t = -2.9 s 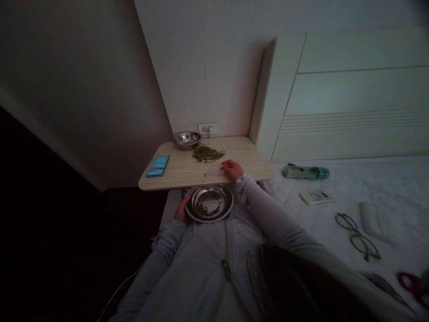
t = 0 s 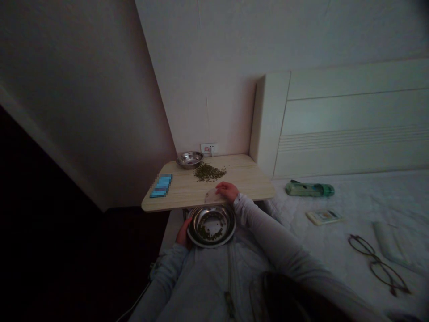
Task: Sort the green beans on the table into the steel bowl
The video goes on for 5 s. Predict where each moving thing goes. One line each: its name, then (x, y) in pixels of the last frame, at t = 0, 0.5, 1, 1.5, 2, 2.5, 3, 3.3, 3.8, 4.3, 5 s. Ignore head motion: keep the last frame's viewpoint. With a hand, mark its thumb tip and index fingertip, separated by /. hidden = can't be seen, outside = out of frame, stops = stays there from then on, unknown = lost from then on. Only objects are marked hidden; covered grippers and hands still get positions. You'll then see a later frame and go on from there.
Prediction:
clear plastic protractor: (211, 193) (212, 192) (211, 193) (212, 192) (212, 193) (212, 193) (212, 193) (217, 186) (215, 189) (214, 191) (212, 192)
right hand: (218, 192)/(216, 189) (217, 191)/(216, 189) (218, 191)/(216, 189) (218, 192)/(216, 190) (218, 192)/(216, 190) (219, 192)/(216, 189) (219, 192)/(217, 190) (224, 183)/(223, 181) (222, 187)/(221, 184) (221, 188)/(219, 185) (219, 190)/(217, 187)

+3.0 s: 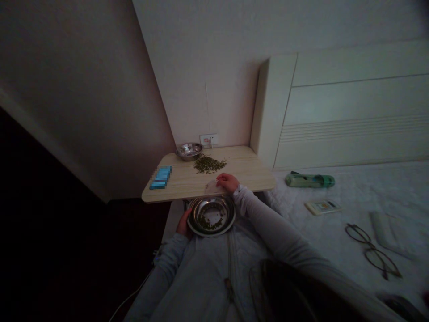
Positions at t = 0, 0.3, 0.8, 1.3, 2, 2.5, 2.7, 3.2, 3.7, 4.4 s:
clear plastic protractor: (212, 184) (217, 177) (215, 181) (213, 182) (212, 184) (212, 184) (212, 184) (212, 184) (212, 184) (235, 170)
left hand: (194, 209)/(198, 206) (193, 209)/(199, 205) (194, 208)/(199, 206) (194, 208)/(199, 206) (192, 209)/(197, 207) (190, 208)/(196, 206) (190, 208)/(196, 206) (190, 208)/(196, 206) (201, 220)/(203, 210) (200, 220)/(201, 212)
right hand: (218, 184)/(216, 182) (224, 175)/(223, 173) (222, 179)/(220, 176) (221, 180)/(219, 177) (219, 182)/(217, 179) (219, 182)/(216, 180) (218, 183)/(216, 180) (218, 183)/(216, 181) (219, 184)/(218, 181) (241, 170)/(241, 168)

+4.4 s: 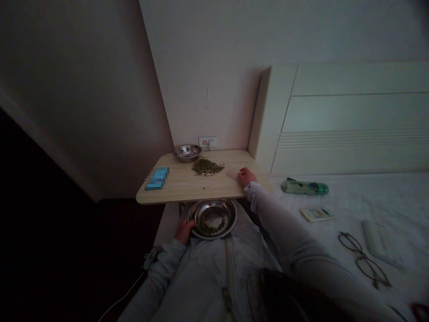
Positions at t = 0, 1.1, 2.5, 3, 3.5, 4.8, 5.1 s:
clear plastic protractor: (233, 174) (211, 181) (207, 185) (206, 186) (207, 188) (212, 184) (211, 184)
right hand: (239, 174)/(239, 172) (219, 181)/(216, 177) (215, 184)/(212, 181) (215, 185)/(211, 181) (215, 187)/(211, 184) (220, 182)/(217, 179) (220, 183)/(217, 180)

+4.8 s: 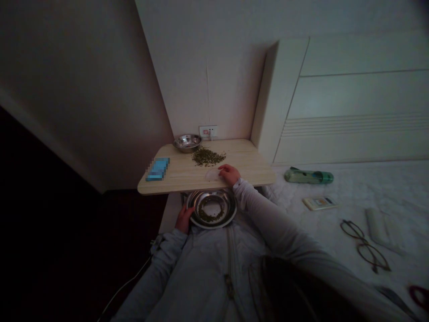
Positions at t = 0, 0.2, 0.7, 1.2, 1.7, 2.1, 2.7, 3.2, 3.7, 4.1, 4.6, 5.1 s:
clear plastic protractor: (212, 174) (212, 174) (224, 165) (208, 175) (208, 175) (215, 170) (239, 160) (208, 186) (218, 184) (222, 180) (231, 165) (215, 174)
right hand: (221, 173)/(218, 170) (221, 173)/(218, 170) (230, 165)/(229, 162) (217, 173)/(214, 170) (216, 174)/(213, 171) (222, 172)/(222, 169) (243, 161)/(244, 160) (213, 190)/(214, 186) (224, 189)/(225, 186) (230, 180)/(230, 178) (238, 166)/(237, 163) (222, 173)/(221, 170)

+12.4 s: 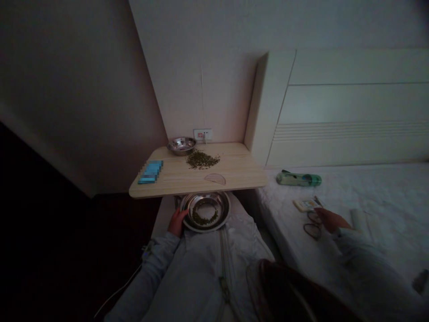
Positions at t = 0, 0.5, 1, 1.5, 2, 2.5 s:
round-framed eyeglasses: (313, 224) (317, 206) (314, 229) (326, 225) (330, 241) (342, 236)
right hand: (317, 213)/(313, 209) (328, 210)/(319, 207) (312, 207)/(308, 206) (307, 207)/(309, 207) (319, 210)/(310, 205) (304, 211)/(303, 209)

